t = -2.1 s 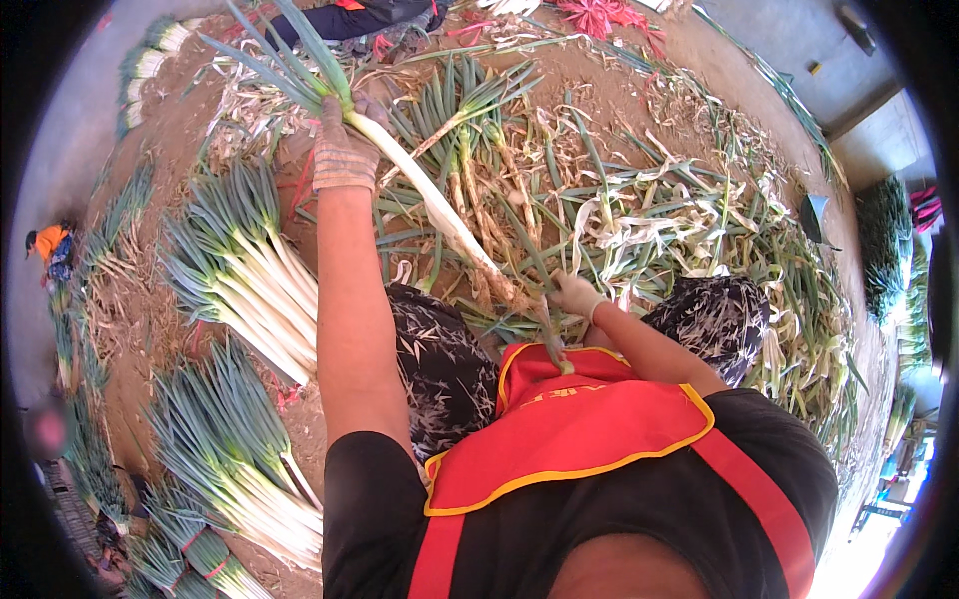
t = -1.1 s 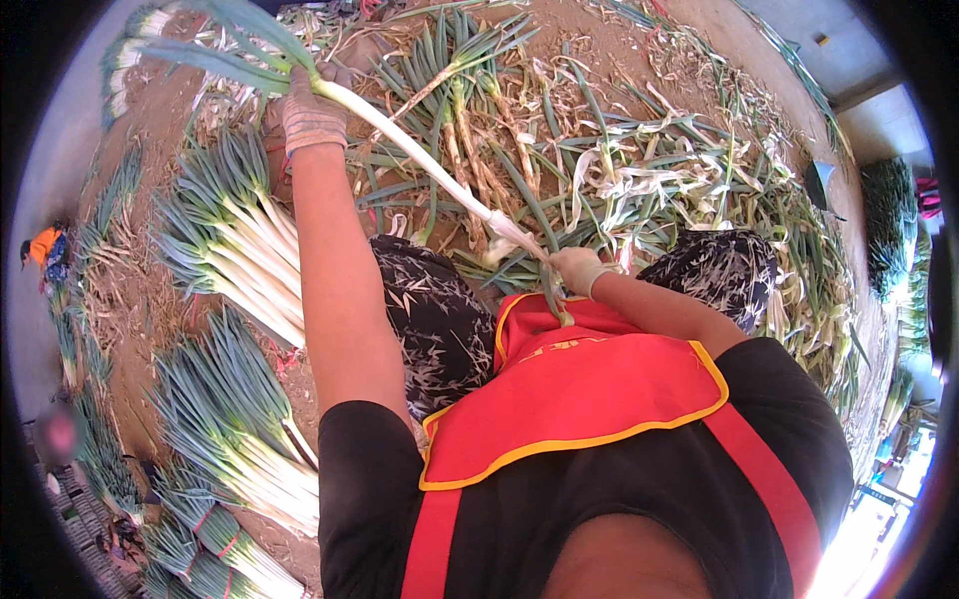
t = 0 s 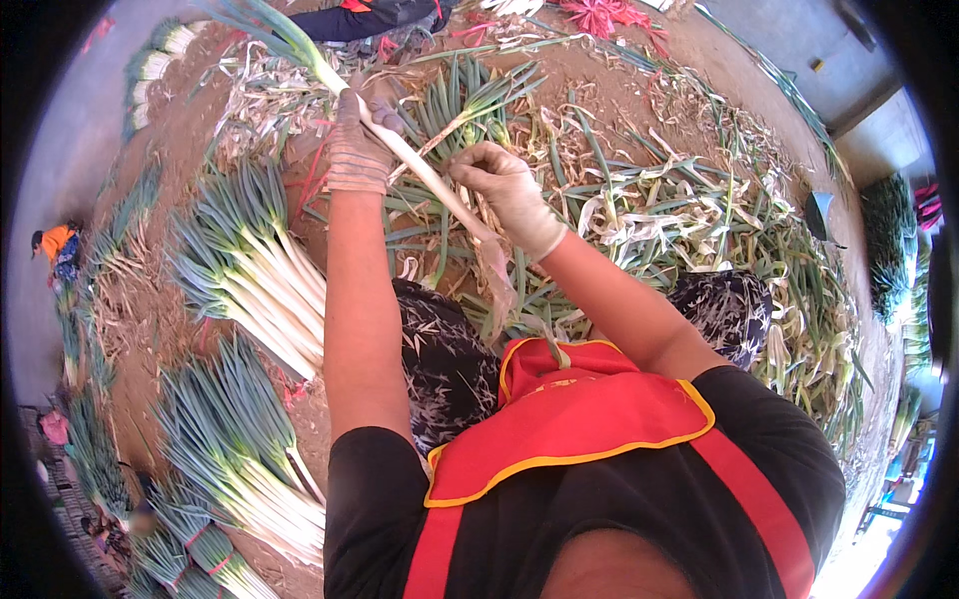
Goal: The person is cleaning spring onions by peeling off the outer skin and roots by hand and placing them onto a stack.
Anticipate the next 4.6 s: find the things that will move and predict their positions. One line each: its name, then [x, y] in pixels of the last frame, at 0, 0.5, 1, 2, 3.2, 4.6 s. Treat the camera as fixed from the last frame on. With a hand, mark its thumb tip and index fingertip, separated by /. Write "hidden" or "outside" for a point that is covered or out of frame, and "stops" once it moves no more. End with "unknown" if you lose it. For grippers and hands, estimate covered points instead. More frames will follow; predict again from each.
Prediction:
long spring onion: [393, 142] [386, 126] [351, 126] [278, 327] hidden hidden
long spring onion with a bent leaf: [513, 163] [513, 163] [513, 163] [513, 163] [566, 62] [425, 117]
left hand: [341, 91]/[360, 77] [346, 88]/[368, 93] [338, 100]/[344, 105] [298, 326]/[278, 320] [417, 122]/[410, 114] [388, 94]/[411, 92]
right hand: [455, 171]/[453, 169] [471, 232]/[466, 205] [484, 262]/[463, 237] [613, 213]/[614, 211] [593, 199]/[603, 174] [524, 198]/[507, 219]

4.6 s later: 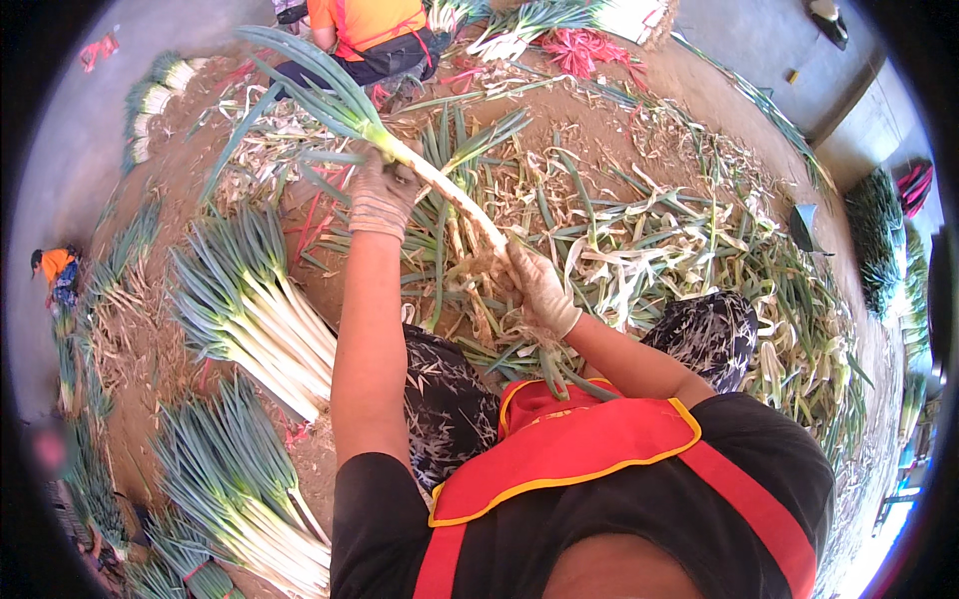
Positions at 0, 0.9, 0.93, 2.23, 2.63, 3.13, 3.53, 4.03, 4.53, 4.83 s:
long spring onion with a bent leaf: [420, 168] [422, 166] [424, 167] [384, 184] [382, 188] [386, 184] [395, 197] [375, 217] [368, 221] [367, 222]
left hand: [384, 145]/[405, 143] [393, 140]/[394, 129] [396, 140]/[396, 128] [343, 149]/[354, 146] [342, 148]/[357, 145] [334, 149]/[361, 143] [327, 139]/[356, 146] [311, 159]/[318, 163] [288, 150]/[307, 166] [287, 152]/[303, 168]
right hand: [514, 242]/[499, 263] [495, 226]/[507, 221] [482, 216]/[497, 209] [479, 256]/[477, 252] [509, 288]/[510, 278] [444, 243]/[444, 214] [430, 208]/[417, 223] [489, 299]/[483, 290] [520, 336]/[525, 334] [525, 306]/[525, 292]

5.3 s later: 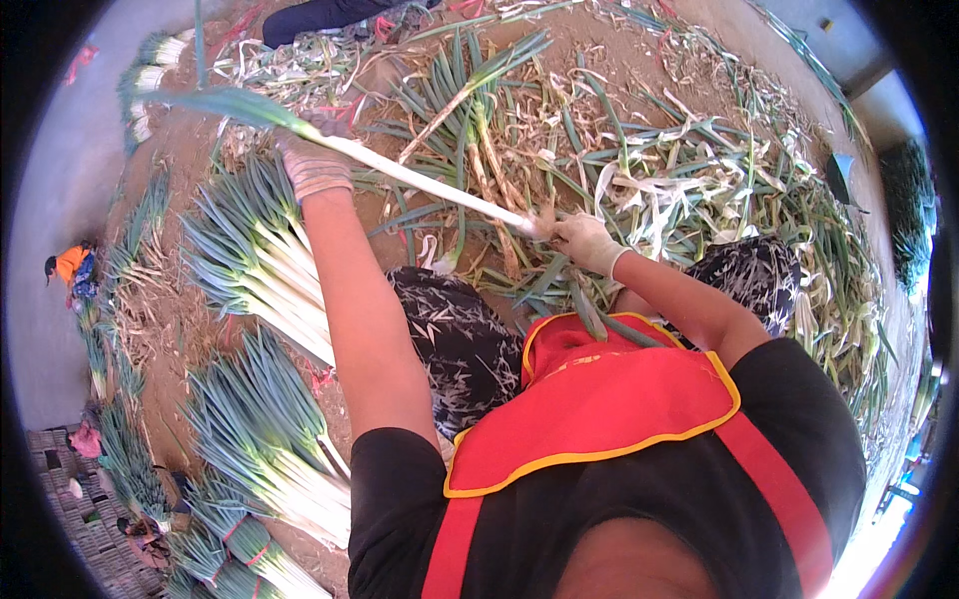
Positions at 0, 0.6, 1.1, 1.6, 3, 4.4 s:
long spring onion with a bent leaf: [360, 153] [371, 148] [369, 132] [394, 117] [253, 297] [274, 298]
left hand: [274, 117]/[304, 122] [289, 113]/[326, 103] [339, 83]/[358, 91] [363, 79]/[372, 87] [272, 306]/[264, 306] [280, 275]/[254, 275]
right hand: [553, 238]/[545, 232] [467, 207]/[460, 198] [442, 151]/[433, 161] [488, 184]/[483, 200] [550, 272]/[556, 273] [552, 278]/[557, 281]

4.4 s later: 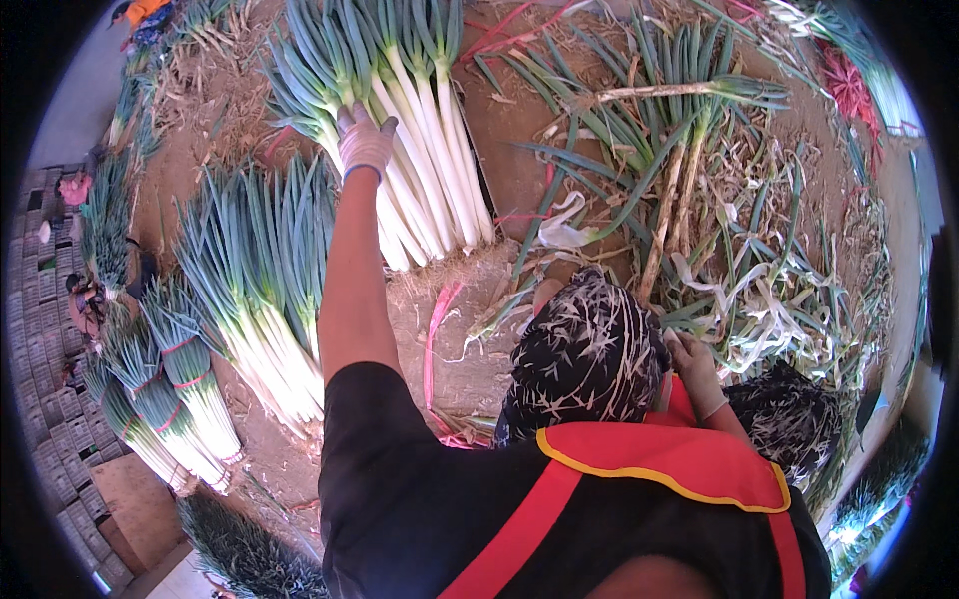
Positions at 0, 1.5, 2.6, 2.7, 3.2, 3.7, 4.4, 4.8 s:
thick spring onion with fanned leaves: hidden hidden [660, 167] [676, 160] [723, 202] [802, 204] [855, 191] [788, 195]
unpeeled spring onion with a brown stem: [700, 138] [707, 148] [754, 215] stops
left hand: [389, 121]/[355, 102] [490, 300]/[484, 297] [492, 314]/[484, 312] [494, 312]/[486, 310] [569, 157]/[561, 142] [812, 154]/[800, 147] [738, 264]/[709, 264] [814, 123]/[816, 120]
right hand: [670, 339]/[668, 339] [653, 234]/[687, 211] [674, 251]/[695, 224] [689, 240]/[706, 213] [723, 276]/[721, 264] [752, 313]/[779, 279] [808, 308]/[820, 288] [776, 283]/[789, 260]

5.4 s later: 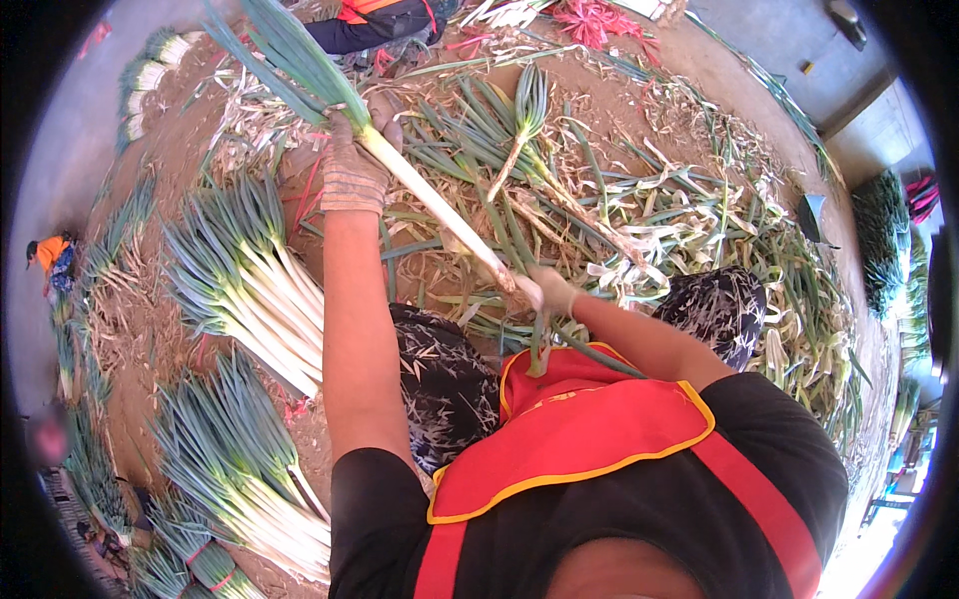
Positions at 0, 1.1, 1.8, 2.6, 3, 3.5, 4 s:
thick spring onion with fanned leaves: [390, 157] [443, 131] [430, 128] [351, 176] [327, 154] [358, 139] [395, 134]
left hand: [324, 118]/[357, 117] [435, 139]/[441, 107] [409, 106]/[440, 106] [287, 146]/[310, 139] [287, 135]/[304, 131] [319, 124]/[357, 119] [346, 98]/[387, 92]
right hand: [516, 286]/[521, 280] [522, 237]/[509, 253] [507, 230]/[503, 230] [543, 314]/[532, 297] [567, 303]/[565, 285] [414, 170]/[424, 160] [437, 155]/[431, 176]

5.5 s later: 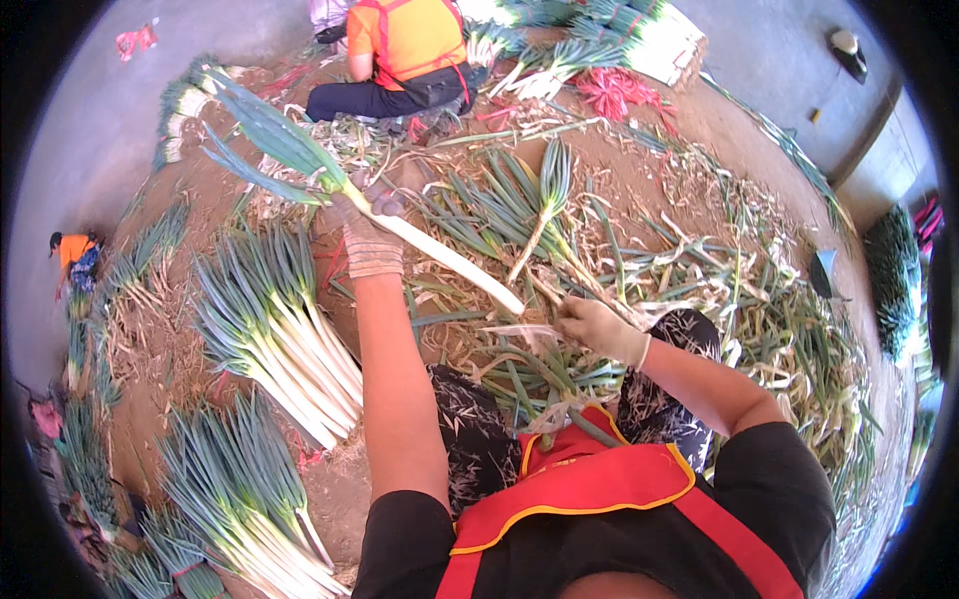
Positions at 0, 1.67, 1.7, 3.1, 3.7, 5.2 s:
thick spring onion with fanned leaves: [378, 217] [467, 194] [457, 197] [283, 367] [294, 353] [332, 247]
left hand: [328, 190]/[360, 171] [459, 167]/[468, 160] [442, 169]/[454, 165] [306, 364]/[294, 362] [320, 361]/[293, 353] [317, 338]/[315, 338]
right hand: [563, 324]/[557, 313] [529, 262]/[514, 243] [522, 285]/[511, 263] [549, 313]/[550, 310] [546, 318]/[546, 314] [393, 288]/[387, 287]

